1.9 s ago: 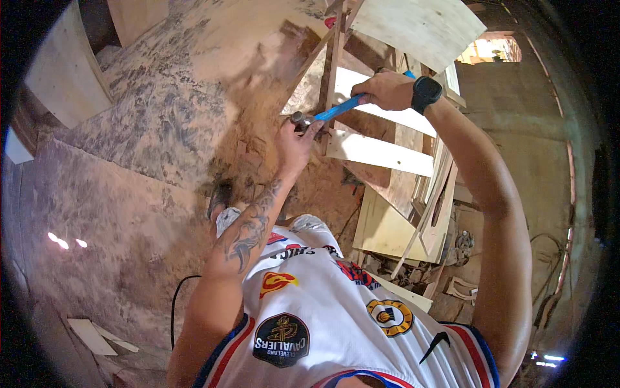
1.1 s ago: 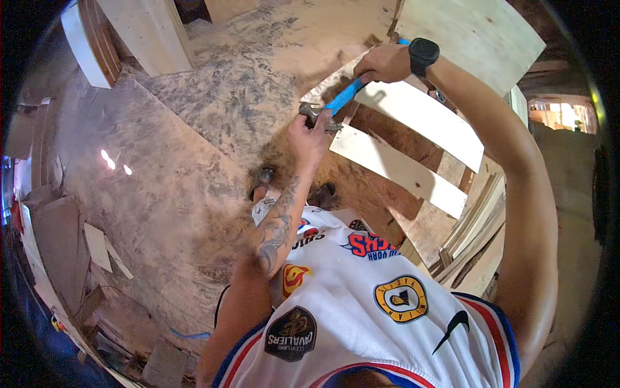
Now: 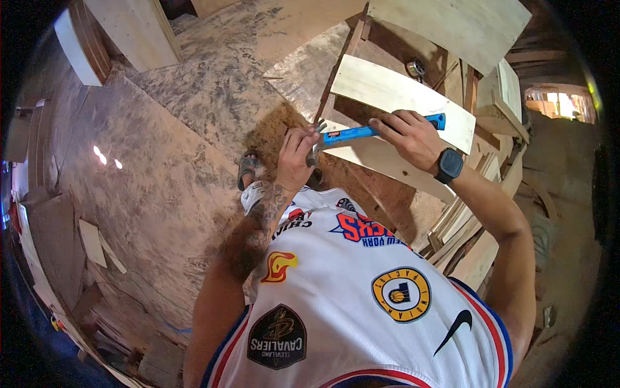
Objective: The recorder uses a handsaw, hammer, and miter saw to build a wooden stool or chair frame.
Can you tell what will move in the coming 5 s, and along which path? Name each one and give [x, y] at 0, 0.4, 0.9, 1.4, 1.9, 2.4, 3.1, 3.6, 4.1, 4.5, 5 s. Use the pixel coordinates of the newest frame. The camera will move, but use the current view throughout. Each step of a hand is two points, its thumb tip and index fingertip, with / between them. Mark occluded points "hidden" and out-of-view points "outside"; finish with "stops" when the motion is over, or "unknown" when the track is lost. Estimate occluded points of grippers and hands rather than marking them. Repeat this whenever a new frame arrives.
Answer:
blue-handled claw hammer: [366, 132] [347, 94] [377, 155] [399, 192] [391, 208] [362, 166] [357, 172] [384, 200] [363, 163] [380, 190] [421, 213]
wooden chair with slatted back: [407, 85] [407, 85] [422, 95] [422, 100] [422, 102] [421, 100] [421, 98] [424, 99] [424, 97] [427, 92] [432, 88]
left hand: [315, 149]/[318, 135] [292, 90]/[287, 75] [391, 104]/[390, 96] [398, 115]/[401, 103] [397, 116]/[401, 104] [397, 116]/[401, 104] [397, 115]/[401, 103] [399, 115]/[403, 103] [398, 117]/[402, 104] [396, 113]/[401, 102] [388, 108]/[392, 96]
right hand: [391, 135]/[376, 119] [373, 113]/[380, 98] [382, 193]/[386, 201] [373, 209]/[370, 207] [363, 210]/[366, 200] [360, 200]/[362, 204] [350, 204]/[351, 206] [352, 211]/[356, 213] [359, 198]/[364, 200] [365, 217]/[367, 223] [406, 213]/[416, 218]

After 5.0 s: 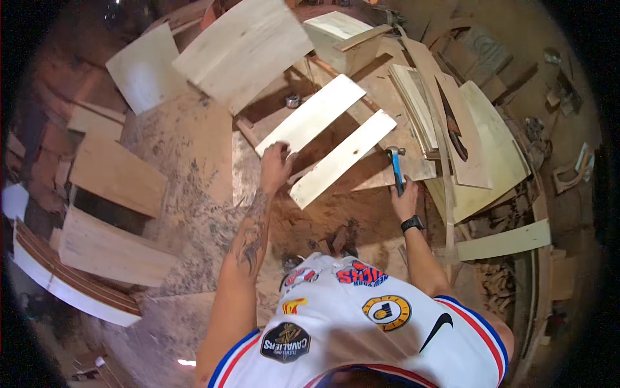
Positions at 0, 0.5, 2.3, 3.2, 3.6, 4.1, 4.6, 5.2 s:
blue-handled claw hammer: [397, 173] [436, 191] stops
wooden chair with slatted back: [295, 107] [293, 104] [272, 309] [278, 350] [278, 336] [282, 343] [293, 354] [309, 338]
left hand: [291, 156]/[284, 147] [284, 112]/[273, 110] [272, 303]/[276, 309] [274, 374]/[258, 367] [284, 360]/[279, 353] [292, 370]/[286, 364] [293, 380]/[278, 381] outside
right hand: [391, 185]/[402, 177] [332, 153]/[332, 151] [288, 318]/[287, 318] [284, 372]/[284, 362] [437, 348]/[436, 342] [513, 362]/[522, 348] [523, 341]/[530, 322] [497, 309]/[497, 293]

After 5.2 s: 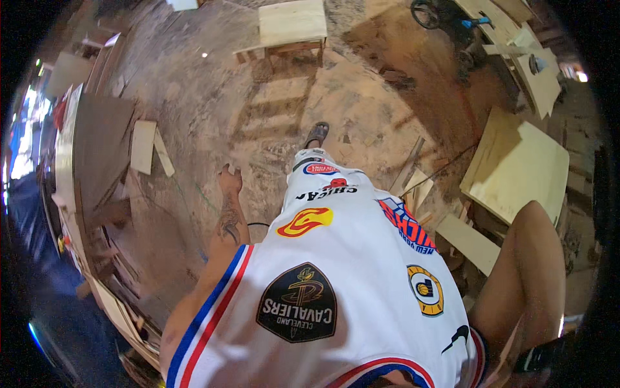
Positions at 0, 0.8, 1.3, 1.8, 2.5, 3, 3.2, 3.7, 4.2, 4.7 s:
left hand: [237, 167]/[226, 164] [263, 128]/[256, 122] [243, 142]/[238, 138] [234, 154]/[231, 153] [243, 151]/[240, 146] [241, 153]/[239, 149] [244, 153]/[243, 150] [244, 158]/[242, 156] [246, 156]/[244, 152] [244, 150]/[245, 149]
right hand: [509, 169]/[514, 161] [405, 197]/[407, 198] [398, 213]/[396, 215] [406, 213]/[404, 215] [405, 217]/[403, 218] [403, 219]/[401, 220] stops

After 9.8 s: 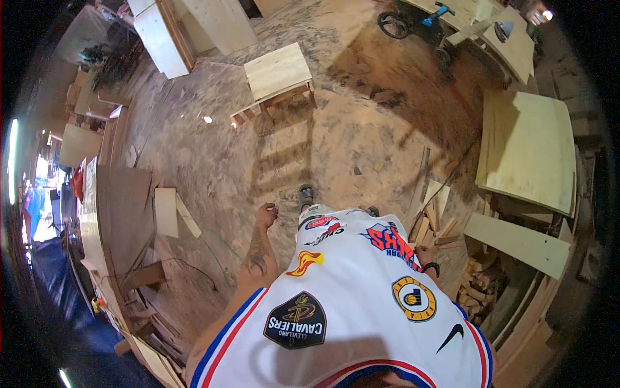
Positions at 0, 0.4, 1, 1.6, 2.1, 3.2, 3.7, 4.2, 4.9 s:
left hand: [277, 207]/[275, 205] [284, 222]/[283, 220] [288, 213]/[285, 212] [286, 216]/[282, 213] [284, 215]/[281, 213] [284, 210]/[281, 208] [284, 217]/[282, 212] [289, 224]/[288, 220] [291, 221]/[289, 216]
right hand: [417, 243]/[414, 248] [428, 221]/[426, 225] [422, 234]/[423, 237] [418, 231]/[417, 237] [416, 232]/[415, 237] [415, 230]/[412, 236] [422, 233]/[422, 238] [419, 213]/[420, 217] [420, 212]/[421, 217]

